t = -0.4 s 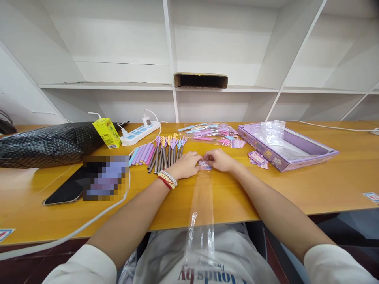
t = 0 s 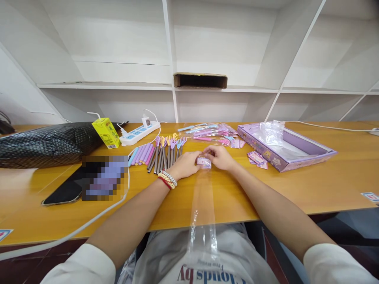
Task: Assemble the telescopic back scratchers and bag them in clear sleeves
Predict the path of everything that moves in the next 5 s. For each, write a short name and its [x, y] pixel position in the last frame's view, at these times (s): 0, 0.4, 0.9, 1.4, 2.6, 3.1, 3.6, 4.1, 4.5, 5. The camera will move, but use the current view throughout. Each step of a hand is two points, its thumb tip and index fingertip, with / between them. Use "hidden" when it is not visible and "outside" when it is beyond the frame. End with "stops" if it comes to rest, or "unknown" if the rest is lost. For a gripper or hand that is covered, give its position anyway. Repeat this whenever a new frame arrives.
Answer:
clear plastic sleeve: [203, 205] [210, 207] [223, 200] [216, 204] [208, 202] [212, 204] [214, 204] [205, 204] [206, 202] [206, 168]
small pink label card: [204, 162] [202, 163] [199, 160] [201, 161] [217, 144] [248, 150] hidden hidden hidden hidden
left hand: [203, 165]/[203, 158] [201, 156]/[201, 158] [197, 153]/[196, 145] [201, 157]/[203, 143] [197, 159]/[201, 151] [199, 161]/[206, 159] [199, 162]/[206, 160] [201, 159]/[203, 157] [200, 153]/[199, 146] [183, 140]/[181, 135]
right hand: [206, 155]/[203, 155] [204, 161]/[204, 155] [203, 165]/[197, 161] [204, 159]/[203, 158] [219, 142]/[216, 140] [246, 146]/[248, 149] unknown

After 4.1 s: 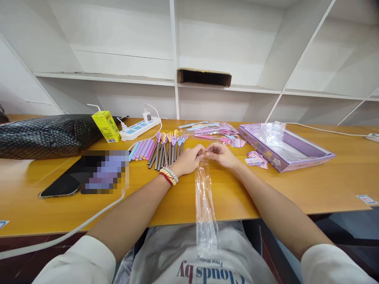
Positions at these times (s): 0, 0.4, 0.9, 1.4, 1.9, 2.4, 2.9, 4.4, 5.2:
clear plastic sleeve: [205, 201] [206, 199] [207, 166] [233, 110] [269, 130] [271, 130] [274, 130] hidden hidden
clear plastic sleeve: [213, 138] [213, 138] [213, 138] [213, 138] [213, 138] [213, 138] [213, 138] [213, 140] [214, 146]
pink telescopic back scratcher: [211, 138] [211, 138] [211, 138] [211, 138] [211, 138] [211, 138] [211, 138] [211, 140] [213, 145]
left hand: [202, 156]/[205, 155] [202, 151]/[200, 143] [185, 137]/[183, 132] [192, 142]/[186, 132] [206, 153]/[205, 145] [206, 155]/[206, 149] [207, 157]/[207, 153] [203, 159]/[203, 156] [199, 146]/[197, 150]
right hand: [205, 154]/[207, 153] [205, 153]/[205, 150] [194, 175]/[194, 143] [234, 130]/[235, 111] [268, 138]/[268, 131] unknown

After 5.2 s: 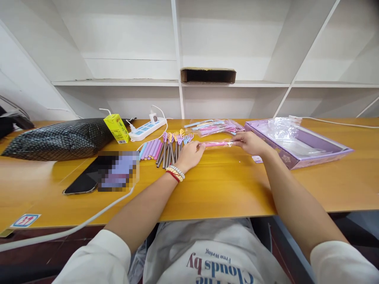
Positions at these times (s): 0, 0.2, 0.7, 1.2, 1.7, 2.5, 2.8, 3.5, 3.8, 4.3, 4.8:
clear plastic sleeve: [220, 144] [218, 143] [220, 143] [220, 143] [220, 136] [222, 143] [223, 144] [228, 144] [227, 145] [230, 147] [235, 140]
pink telescopic back scratcher: [219, 144] [217, 144] [218, 143] [217, 143] [217, 137] [220, 144] [221, 144] [225, 146] [224, 147] [223, 150] [221, 151]
small pink label card: hidden hidden hidden hidden hidden [240, 134] [240, 134] [243, 133] [240, 134] [241, 136] [250, 132]
left hand: [204, 145]/[203, 149] [203, 145]/[202, 145] [200, 147]/[203, 147] [206, 147]/[206, 146] [203, 141]/[202, 139] [211, 149]/[209, 149] [210, 149]/[209, 148] [211, 155]/[210, 155] [215, 158]/[212, 161] [213, 162]/[211, 167] [210, 163]/[205, 168]
right hand: [233, 143]/[230, 146] [232, 141]/[228, 141] [234, 139]/[229, 139] [234, 139]/[228, 139] [242, 126]/[259, 122] [237, 129]/[228, 133] [239, 128]/[233, 132] [244, 126]/[243, 132] [239, 127]/[238, 133] [240, 129]/[240, 134] [252, 125]/[253, 128]

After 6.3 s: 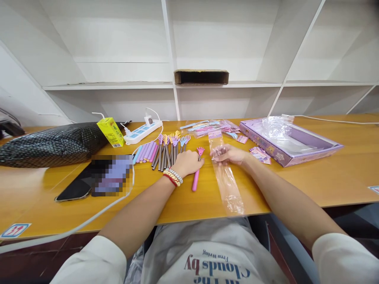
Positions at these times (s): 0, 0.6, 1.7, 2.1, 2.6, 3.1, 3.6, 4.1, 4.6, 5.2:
clear plastic sleeve: [225, 174] [228, 177] [216, 198] [219, 200] [218, 198] [215, 201] [211, 199] [213, 196] [216, 199] [213, 199]
small pink label card: [215, 134] [202, 140] [208, 152] [209, 153] [207, 154] [210, 158] [213, 156] [239, 144] hidden hidden
left hand: [203, 160]/[196, 164] [202, 152]/[204, 155] [208, 153]/[204, 159] [209, 154]/[207, 147] [208, 153]/[202, 151] [210, 156]/[211, 147] [210, 157]/[211, 145] [208, 154]/[207, 140] [207, 154]/[208, 147] [210, 155]/[209, 146]
right hand: [217, 160]/[212, 155] [213, 163]/[207, 161] [208, 156]/[207, 150] [211, 145]/[215, 152] [210, 153]/[209, 149] [213, 152]/[210, 153] [212, 151]/[213, 152] [239, 139]/[239, 141] [245, 139]/[247, 138] [211, 153]/[216, 156]

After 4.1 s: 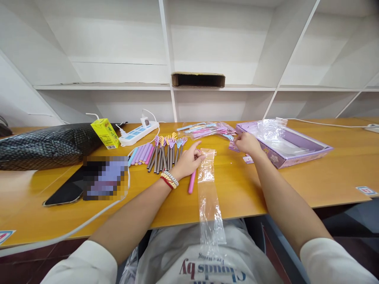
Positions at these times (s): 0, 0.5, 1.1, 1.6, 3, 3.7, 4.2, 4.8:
clear plastic sleeve: [209, 199] [212, 201] [209, 202] [214, 176] [281, 136] hidden hidden hidden
pink telescopic back scratcher: [193, 174] [193, 174] [193, 174] [193, 174] [193, 171] [197, 168] [204, 149] [202, 146]
left hand: [204, 157]/[203, 143] [203, 156]/[205, 150] [206, 157]/[205, 148] [189, 142]/[186, 137] [198, 159]/[194, 163] [206, 154]/[202, 164] [197, 147]/[202, 147] [185, 137]/[191, 142]
right hand: [234, 142]/[235, 143] [241, 142]/[243, 140] [207, 155]/[212, 158] [207, 167]/[209, 168] [286, 136]/[293, 134] [211, 151]/[202, 147] [208, 153]/[210, 154] [207, 151]/[208, 150]

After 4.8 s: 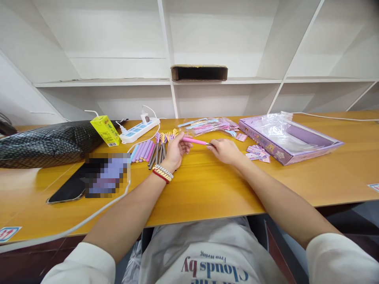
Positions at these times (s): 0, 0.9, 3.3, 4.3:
pink telescopic back scratcher: [203, 143] [190, 124] [212, 134] [209, 121]
left hand: [185, 133]/[191, 138] [129, 114]/[130, 120] [193, 132]/[181, 144] [138, 122]/[132, 134]
right hand: [208, 147]/[210, 147] [239, 126]/[249, 129] [228, 125]/[233, 132] [291, 111]/[296, 112]

